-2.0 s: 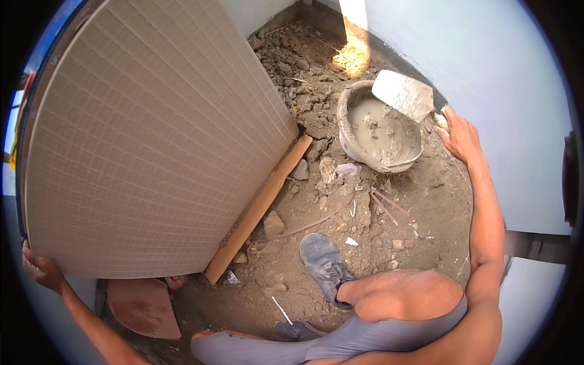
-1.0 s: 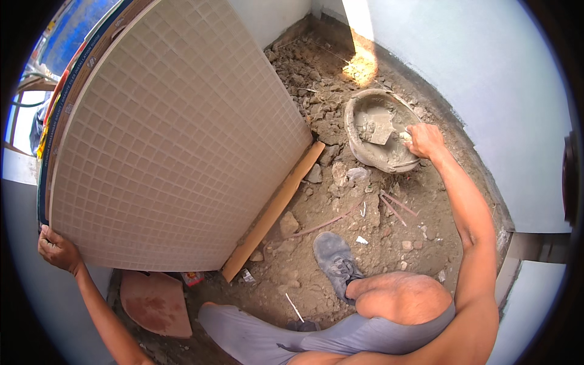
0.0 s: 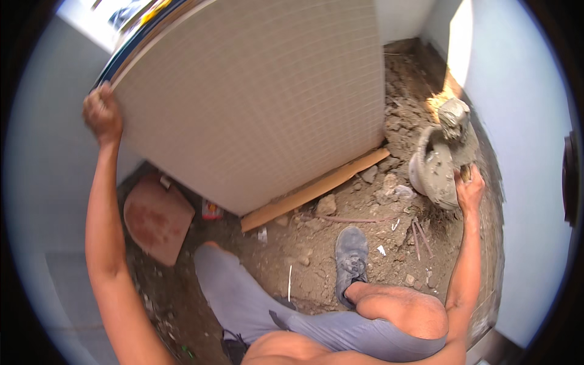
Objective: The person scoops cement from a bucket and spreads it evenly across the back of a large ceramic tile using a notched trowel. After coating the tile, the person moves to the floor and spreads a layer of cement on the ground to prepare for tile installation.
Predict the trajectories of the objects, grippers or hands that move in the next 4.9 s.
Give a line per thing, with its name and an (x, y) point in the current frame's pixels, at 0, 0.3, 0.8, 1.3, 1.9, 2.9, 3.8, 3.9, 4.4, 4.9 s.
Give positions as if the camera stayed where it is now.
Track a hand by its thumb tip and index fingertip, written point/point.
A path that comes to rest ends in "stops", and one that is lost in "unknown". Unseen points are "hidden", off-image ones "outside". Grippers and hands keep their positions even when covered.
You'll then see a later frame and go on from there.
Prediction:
steel trowel with wooden handle: (459, 139) (367, 168) (280, 216) (264, 208) (188, 134) (223, 61) (336, 14) (338, 14) (352, 16) (255, 41)
left hand: (108, 85)/(104, 88) (104, 83)/(101, 91) (109, 82)/(103, 88) (108, 81)/(103, 86) (95, 87)/(109, 86) (101, 109)/(102, 98) (99, 115)/(101, 108) stops
right hand: (456, 170)/(463, 171) (386, 188)/(388, 181) (309, 223)/(308, 212) (285, 219)/(288, 208) (223, 158)/(227, 145) (249, 103)/(252, 100) (352, 49)/(349, 43) (354, 48)/(351, 45) (367, 47)/(349, 47) (285, 71)/(274, 76)

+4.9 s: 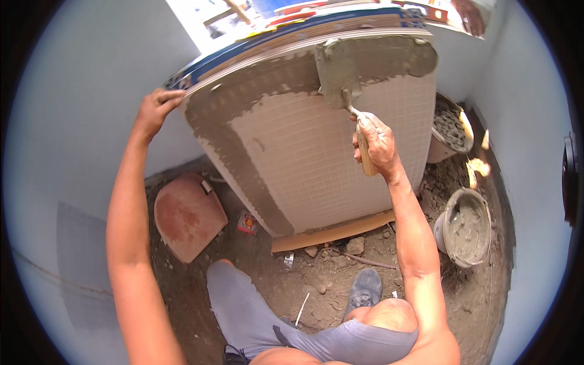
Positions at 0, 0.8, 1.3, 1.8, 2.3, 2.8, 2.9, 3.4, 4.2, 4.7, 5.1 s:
steel trowel with wooden handle: (342, 87) (305, 211) (313, 216) (304, 210) (322, 223) (300, 230) (301, 234) (277, 191) (254, 101) (388, 78) (410, 95)
left hand: (180, 99)/(183, 93) (180, 95)/(184, 86) (181, 94)/(183, 86) (181, 93)/(183, 85) (181, 91)/(184, 84) (183, 91)/(185, 84) (183, 91)/(185, 84) (185, 93)/(187, 86) (179, 84)/(186, 90) (179, 97)/(178, 96) (177, 96)/(176, 96)
right hand: (361, 120)/(350, 121) (328, 217)/(329, 209) (336, 228)/(336, 219) (323, 228)/(322, 217) (344, 233)/(341, 224) (325, 243)/(319, 231) (324, 246)/(318, 235) (302, 214)/(302, 202) (271, 143)/(276, 133) (383, 118)/(381, 115) (407, 123)/(394, 123)

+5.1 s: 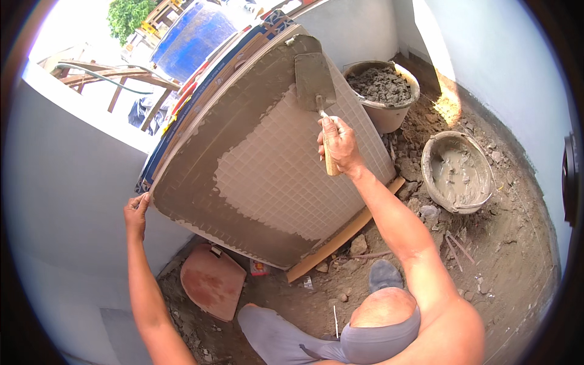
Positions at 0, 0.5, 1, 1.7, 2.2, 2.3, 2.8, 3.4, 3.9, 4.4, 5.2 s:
steel trowel with wooden handle: (317, 92) (336, 109) (297, 87) (286, 145) (346, 142) (333, 130) (295, 137) (354, 177) (440, 158) (464, 173) (463, 178)
left hand: (148, 196)/(148, 195) (146, 197)/(146, 196) (145, 198)/(145, 197) (145, 196)/(145, 196) (143, 196)/(144, 195) (143, 197)/(144, 195) (143, 197)/(143, 195) (142, 194)/(143, 192) (135, 194)/(137, 191) stops
right hand: (326, 120)/(319, 126) (350, 136)/(339, 147) (325, 100)/(317, 116) (314, 162)/(313, 168) (348, 163)/(337, 168) (337, 154)/(328, 159) (309, 159)/(315, 163) (348, 194)/(343, 197) (454, 194)/(457, 187) (490, 188)/(496, 182) (481, 200)/(485, 188)

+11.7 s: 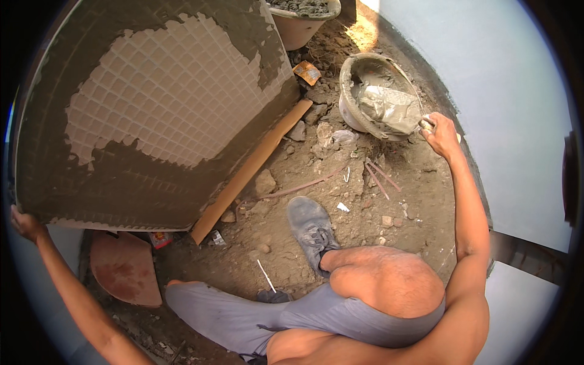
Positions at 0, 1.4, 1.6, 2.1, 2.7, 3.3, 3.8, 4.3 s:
steel trowel with wooden handle: (398, 111) (252, 86) (208, 78) (244, 112) (193, 105) (236, 122) (205, 99) (122, 107)
right hand: (423, 127)/(426, 120) (242, 126)/(257, 116) (218, 127)/(232, 112) (228, 150)/(244, 140) (196, 155)/(205, 141) (224, 159)/(233, 147) (187, 148)/(203, 137) (158, 146)/(163, 131)

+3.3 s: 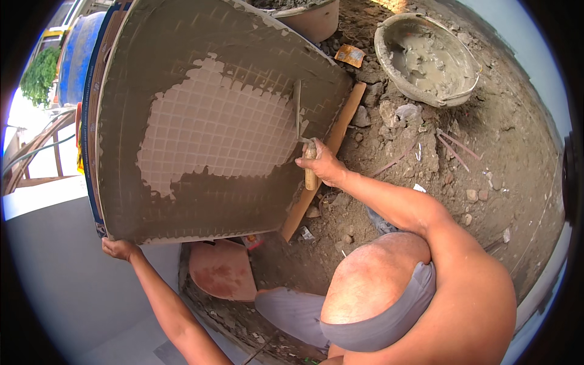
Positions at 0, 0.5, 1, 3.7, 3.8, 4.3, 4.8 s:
steel trowel with wooden handle: (299, 123) (260, 114) (186, 144) (422, 72) (418, 75) (293, 127) (305, 105)
right hand: (297, 161)/(304, 147) (255, 161)/(270, 147) (228, 166)/(229, 153) (452, 100)/(453, 87) (443, 102)/(444, 88) (318, 105)/(315, 94) (328, 92)/(328, 79)

